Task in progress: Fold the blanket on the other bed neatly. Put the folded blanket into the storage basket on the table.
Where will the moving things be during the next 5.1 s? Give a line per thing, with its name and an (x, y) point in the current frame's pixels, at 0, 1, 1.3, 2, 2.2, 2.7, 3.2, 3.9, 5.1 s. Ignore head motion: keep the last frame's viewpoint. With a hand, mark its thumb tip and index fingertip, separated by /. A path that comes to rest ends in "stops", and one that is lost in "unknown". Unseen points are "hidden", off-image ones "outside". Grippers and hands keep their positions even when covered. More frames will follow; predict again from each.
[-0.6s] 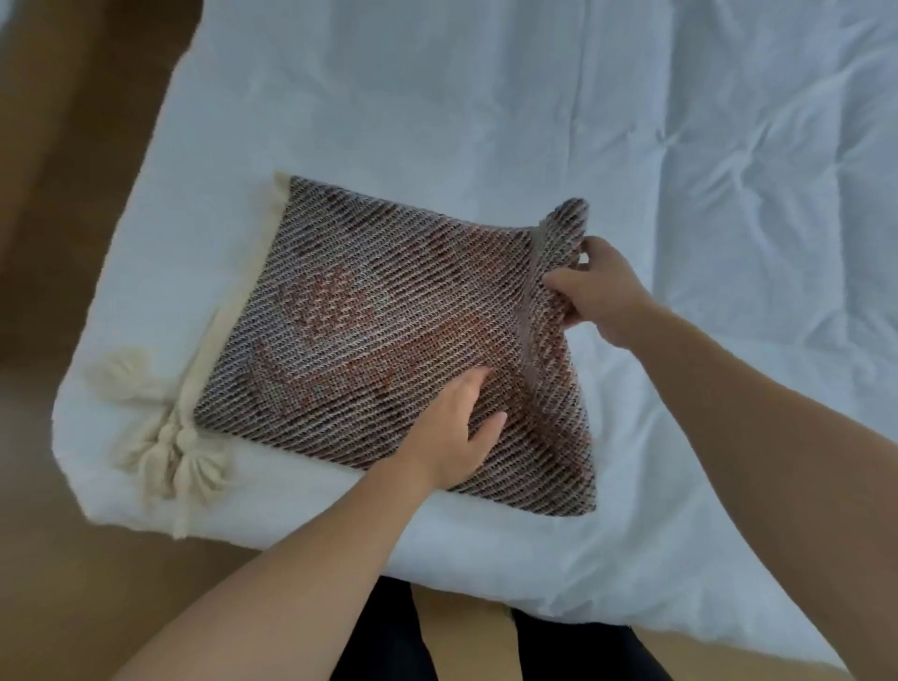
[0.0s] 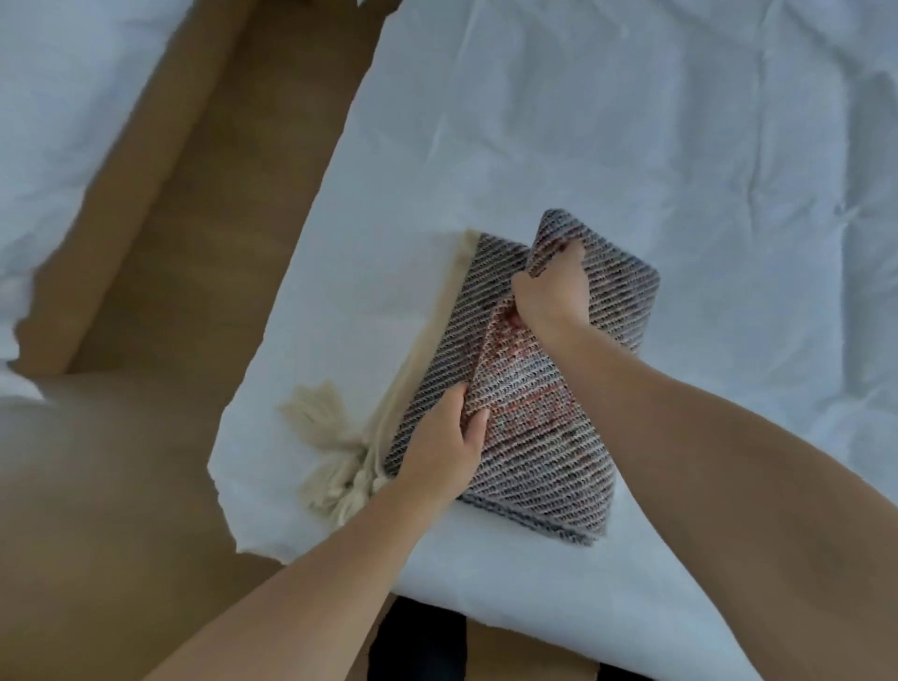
woven patterned blanket with tassels: (522, 386) (498, 384) (499, 384) (502, 375) (504, 376) (520, 380) hidden hidden hidden
left hand: (481, 402)/(465, 376) (505, 277)/(496, 239) (511, 284)/(497, 239) (474, 368)/(458, 316) (471, 321)/(430, 298) (483, 317)/(474, 305) unknown
right hand: (525, 273)/(565, 244) (537, 287)/(583, 264) (550, 305)/(605, 289) (518, 459)/(583, 443) (546, 400)/(586, 386) (579, 372)/(600, 371) unknown

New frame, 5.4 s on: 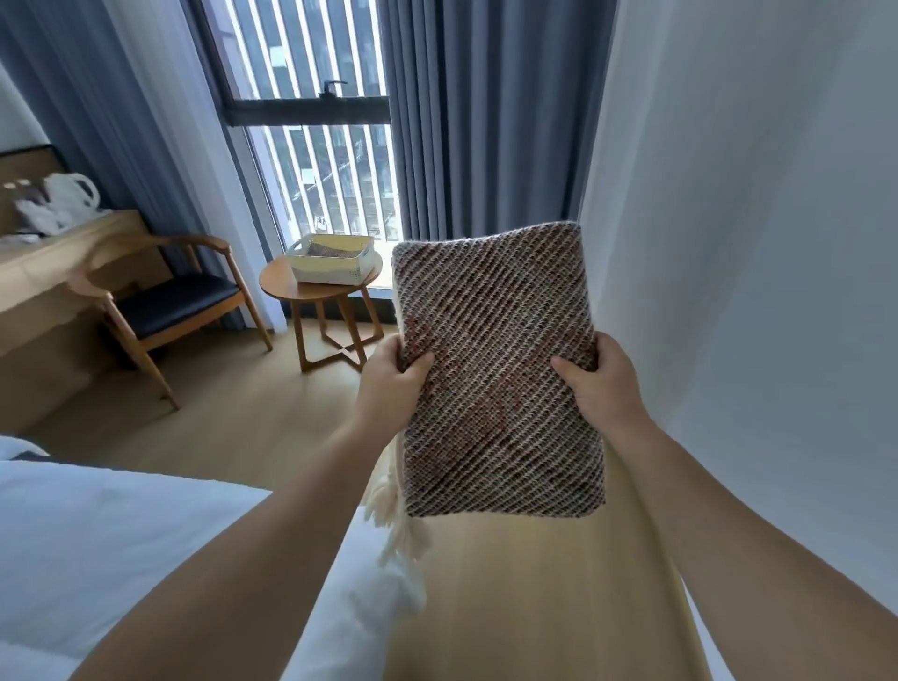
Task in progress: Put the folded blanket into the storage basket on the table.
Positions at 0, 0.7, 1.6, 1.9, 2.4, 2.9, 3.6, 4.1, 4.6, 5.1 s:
woven patterned blanket with tassels: (497, 374) (453, 243) (419, 192) (417, 181) (380, 169) (345, 164) (330, 208) (334, 243) (335, 251) (330, 242)
left hand: (430, 351)/(427, 339) (412, 237)/(409, 231) (394, 185)/(390, 179) (395, 177)/(387, 178) (360, 165)/(355, 165) (327, 161)/(322, 162) (314, 212)/(309, 216) (313, 247)/(308, 251) (314, 247)/(300, 249) (340, 243)/(326, 248)
right hand: (552, 352)/(565, 332) (484, 230)/(490, 221) (435, 183)/(437, 176) (431, 174)/(431, 167) (394, 161)/(395, 156) (358, 160)/(358, 156) (335, 201)/(333, 198) (331, 234)/(328, 234) (315, 244)/(307, 239) (345, 238)/(341, 239)

